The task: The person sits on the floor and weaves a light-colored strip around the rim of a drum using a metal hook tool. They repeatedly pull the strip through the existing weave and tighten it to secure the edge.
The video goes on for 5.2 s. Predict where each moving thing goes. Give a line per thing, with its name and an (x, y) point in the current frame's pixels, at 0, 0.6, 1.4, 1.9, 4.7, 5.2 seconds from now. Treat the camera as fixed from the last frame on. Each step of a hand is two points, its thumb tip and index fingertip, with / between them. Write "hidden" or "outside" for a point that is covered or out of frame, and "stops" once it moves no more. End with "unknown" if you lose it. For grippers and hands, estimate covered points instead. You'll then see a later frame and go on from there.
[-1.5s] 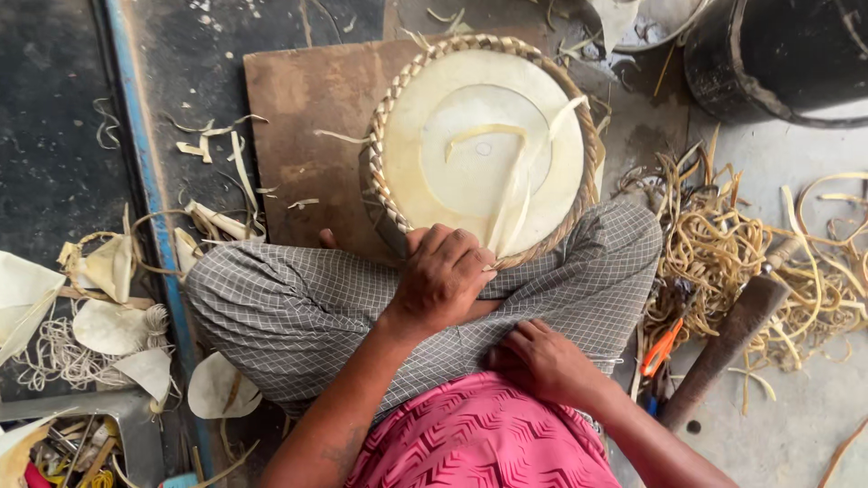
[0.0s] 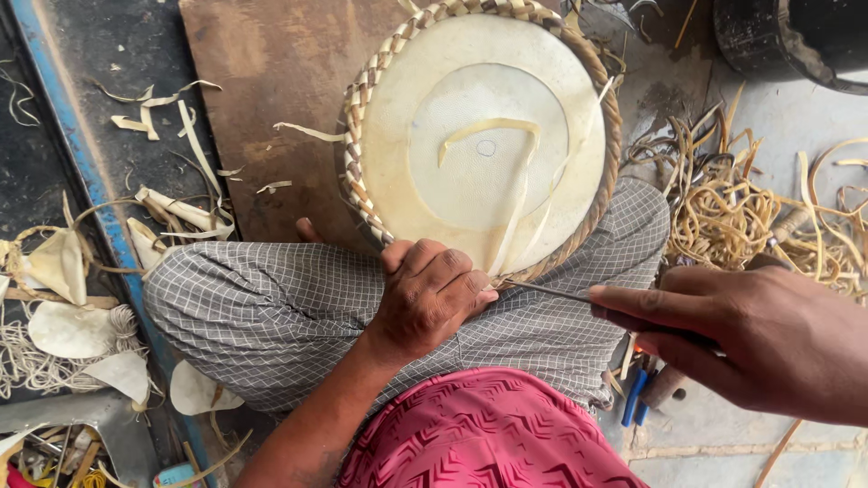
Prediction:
metal awl with wooden handle: (631, 317) (540, 349) (591, 391) (600, 392) (542, 391) hidden
cream hide strip: (526, 160) (526, 160) (526, 160) (500, 253) (504, 290) (522, 323)
left hand: (495, 298)/(483, 283) (498, 293)/(487, 281) (517, 203)/(504, 194) (536, 267)/(530, 242) (486, 303)/(495, 278) (490, 303)/(488, 287)
right hand: (646, 346)/(594, 295) (545, 377)/(550, 323) outside (601, 408)/(610, 409) (532, 309)/(523, 307) (606, 345)/(560, 336)

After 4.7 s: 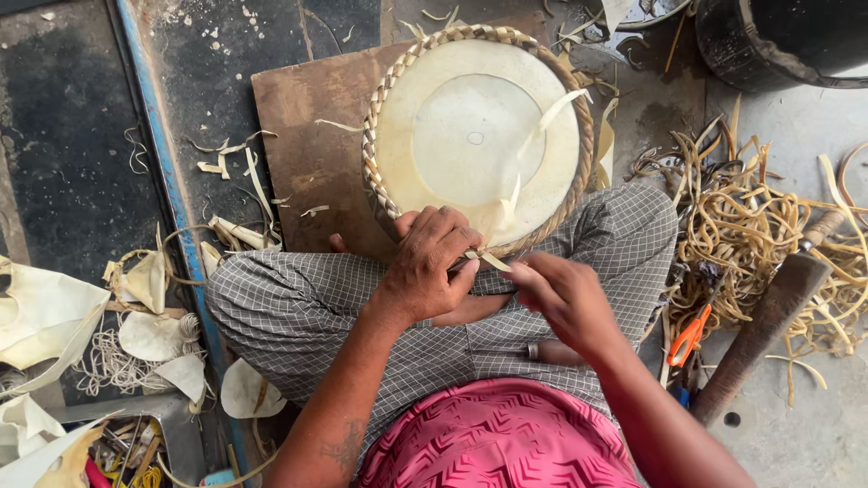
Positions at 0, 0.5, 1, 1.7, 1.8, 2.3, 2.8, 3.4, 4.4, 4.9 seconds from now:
metal awl with wooden handle: (540, 352) hidden hidden (576, 305) (647, 295) (595, 206) (493, 173) (592, 270) (524, 320) (516, 316)
cream hide strip: (496, 260) (513, 286) (502, 286) stops
left hand: (475, 266)/(479, 240) (481, 268)/(474, 248) (482, 268)/(476, 252) (485, 271)/(479, 254) (486, 271)/(480, 253) (490, 261)/(473, 249) (486, 250)/(472, 241) (479, 244)/(472, 236) (487, 255)/(475, 237) (509, 222)/(490, 212)
right hand: (523, 276)/(518, 280) (582, 291)/(550, 298) (516, 296)/(508, 311) (589, 325)/(576, 284) (669, 319)/(659, 275) (682, 185)/(696, 156) (507, 151)/(541, 110) (609, 306)/(575, 260) (530, 331)/(513, 294) (524, 325)/(512, 288)

